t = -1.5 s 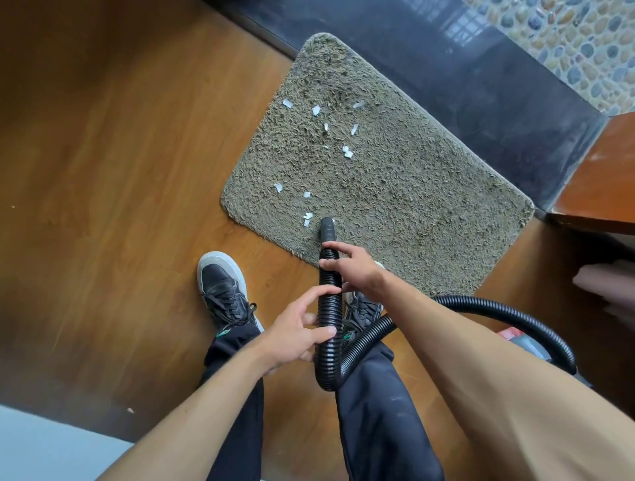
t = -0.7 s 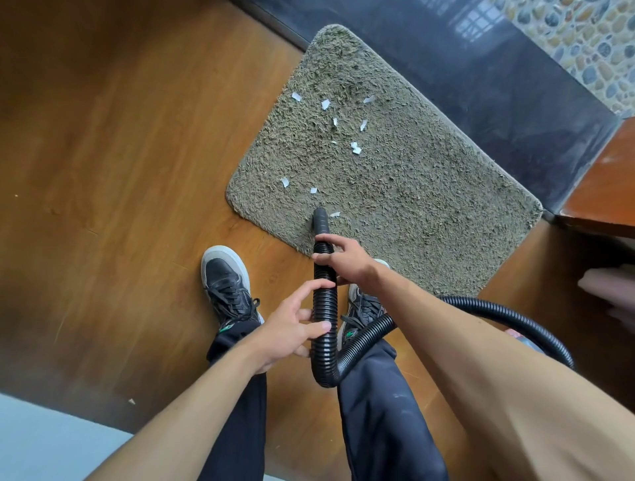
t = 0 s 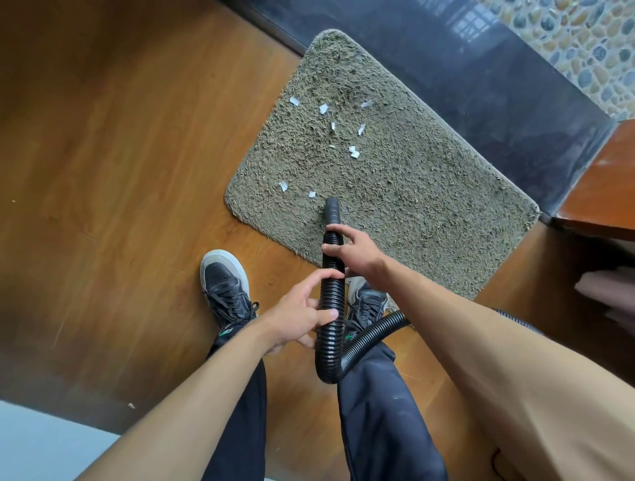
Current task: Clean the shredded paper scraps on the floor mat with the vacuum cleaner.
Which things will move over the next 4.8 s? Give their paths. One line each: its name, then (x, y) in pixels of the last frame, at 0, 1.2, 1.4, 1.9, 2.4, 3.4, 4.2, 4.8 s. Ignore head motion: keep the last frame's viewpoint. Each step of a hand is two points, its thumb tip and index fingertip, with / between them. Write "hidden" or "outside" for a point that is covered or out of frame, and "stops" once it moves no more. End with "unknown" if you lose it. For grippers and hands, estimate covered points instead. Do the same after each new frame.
black ribbed vacuum hose: (330, 332) (303, 313) (314, 306) (339, 289) (326, 287) (342, 270) (345, 249) (313, 252)
left hand: (335, 314)/(346, 277) (304, 295)/(309, 257) (319, 285)/(327, 247) (351, 266)/(362, 229) (333, 266)/(342, 228) (354, 245)/(364, 210) (355, 224)/(362, 188) (315, 231)/(317, 195)
right hand: (324, 248)/(325, 226) (283, 228)/(285, 205) (306, 219)/(309, 197) (342, 202)/(347, 182) (318, 200)/(321, 177) (343, 182)/(347, 161) (340, 162)/(344, 138) (295, 165)/(298, 142)

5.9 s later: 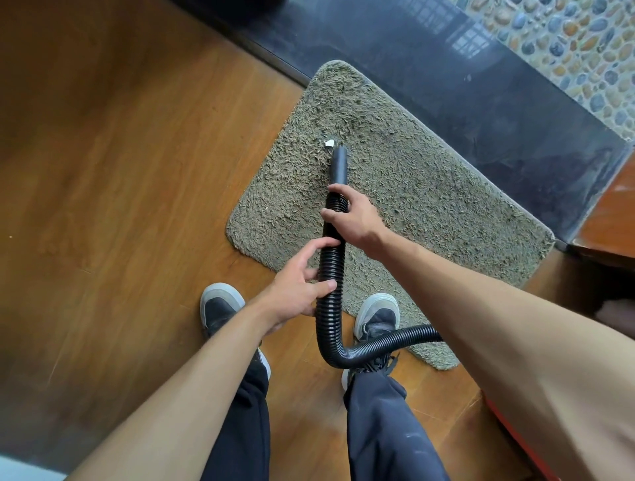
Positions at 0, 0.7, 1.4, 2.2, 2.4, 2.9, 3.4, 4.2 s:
black ribbed vacuum hose: (329, 305) (339, 296) (319, 342) (339, 293) (333, 292) (343, 290) (336, 293) (331, 288)
left hand: (334, 286)/(342, 245) (348, 274)/(361, 234) (323, 323)/(328, 282) (343, 271)/(351, 232) (338, 270)/(344, 231) (347, 268)/(355, 229) (338, 270)/(344, 232) (333, 266)/(340, 229)
right hand: (321, 212)/(326, 188) (345, 206)/(351, 184) (306, 247)/(309, 224) (326, 198)/(331, 176) (319, 199)/(324, 176) (333, 199)/(337, 174) (321, 200)/(324, 177) (319, 196)/(321, 171)

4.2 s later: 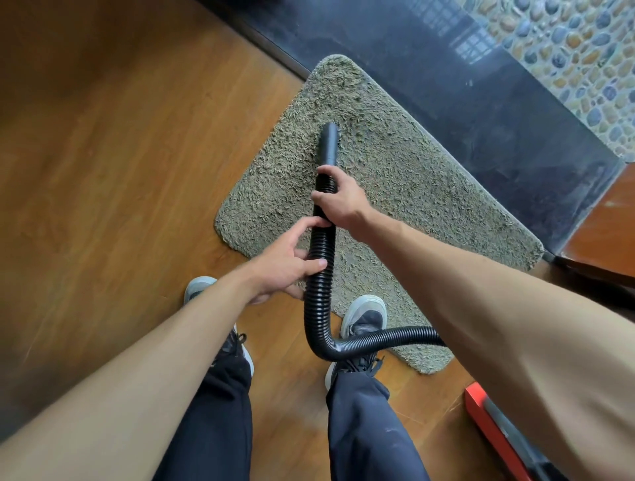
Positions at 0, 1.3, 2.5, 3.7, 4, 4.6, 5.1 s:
black ribbed vacuum hose: (319, 289) (297, 364) (377, 374) (380, 382) (369, 383) (380, 387) outside
left hand: (322, 267)/(332, 229) (296, 347)/(292, 310) (409, 367)/(429, 332) (420, 378)/(439, 349) (404, 378)/(427, 343) (408, 379)/(465, 351) outside/(580, 473)
right hand: (312, 194)/(315, 168) (261, 279)/(252, 255) (407, 293)/(413, 275) (423, 311)/(436, 301) (415, 301)/(424, 289) (465, 286)/(491, 267) (616, 421)/outside

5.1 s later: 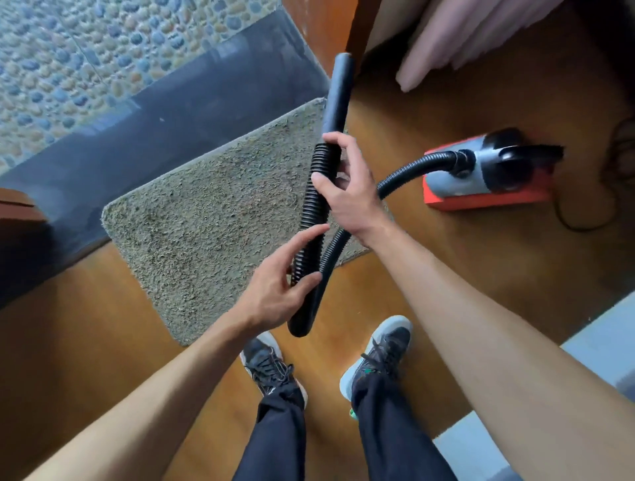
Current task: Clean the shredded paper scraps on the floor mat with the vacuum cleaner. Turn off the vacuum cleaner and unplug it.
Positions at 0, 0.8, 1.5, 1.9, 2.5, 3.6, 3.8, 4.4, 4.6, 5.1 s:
black ribbed vacuum hose: (305, 298) (583, 354) (566, 317) (522, 284) (537, 289) (464, 299) (467, 299) (475, 299) stops
left hand: (318, 274)/(326, 223) (560, 312)/(609, 277) (570, 308)/(631, 292) (546, 281)/(595, 267) (565, 278)/(592, 266) (512, 286)/(518, 278) (515, 286)/(521, 278) (520, 283)/(525, 274) (520, 286)/(526, 276) (517, 297)/(530, 289)
right hand: (316, 177)/(323, 142) (596, 221)/(619, 193) (627, 263)/outside (585, 244)/(599, 231) (585, 248)/(596, 235) (523, 236)/(539, 216) (538, 192)/(565, 165) (528, 189)/(547, 162) (533, 214)/(557, 197) (521, 273)/(524, 257)

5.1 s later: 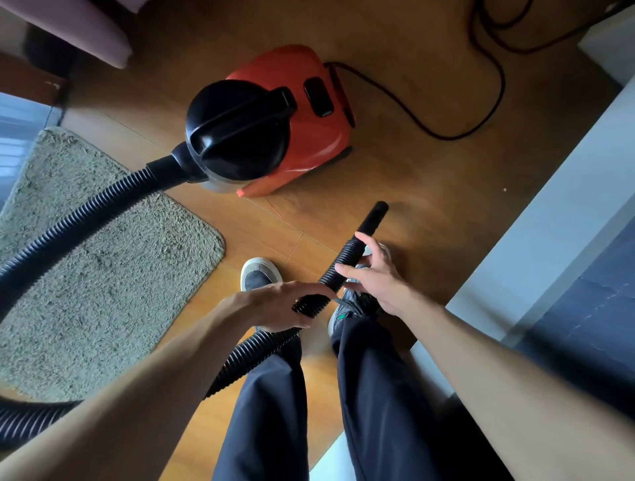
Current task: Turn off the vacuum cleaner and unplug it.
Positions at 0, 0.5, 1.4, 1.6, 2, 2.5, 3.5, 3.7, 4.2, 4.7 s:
black ribbed vacuum hose: (256, 349) (235, 360) (236, 340) (245, 365) (197, 454) hidden hidden hidden hidden hidden
left hand: (311, 320)/(336, 295) (292, 325)/(322, 304) (275, 314)/(300, 296) (282, 316)/(309, 291) (303, 314)/(321, 222) unknown
right hand: (335, 268)/(351, 233) (329, 274)/(350, 245) (316, 284)/(338, 266) (329, 296)/(351, 278) (371, 300)/(422, 248) unknown

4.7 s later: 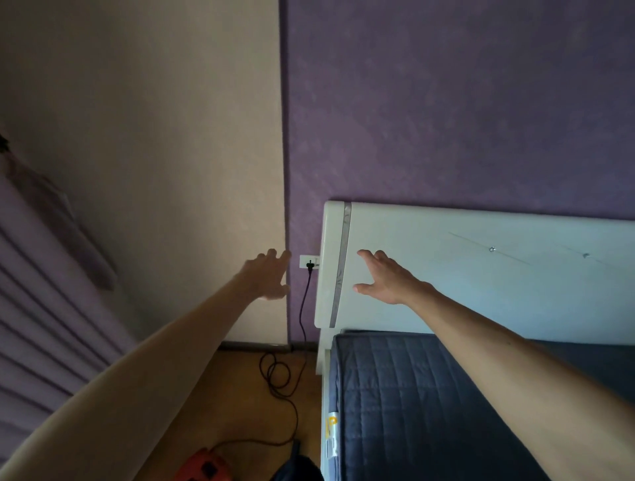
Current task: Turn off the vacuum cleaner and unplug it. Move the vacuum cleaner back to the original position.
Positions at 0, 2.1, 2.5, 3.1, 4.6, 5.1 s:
black power cord with plug: (302, 307) (308, 315) (307, 312) (301, 323) (190, 267) (157, 277)
left hand: (288, 287)/(285, 254) (303, 319)/(307, 320) (299, 319)/(301, 320) (288, 339)/(289, 343) (192, 286)/(192, 285) (168, 291)/(170, 292)
right hand: (354, 285)/(359, 252) (309, 273)/(324, 262) (310, 272)/(321, 260) (302, 285)/(307, 279) (167, 227)/(161, 225) (128, 238)/(122, 238)

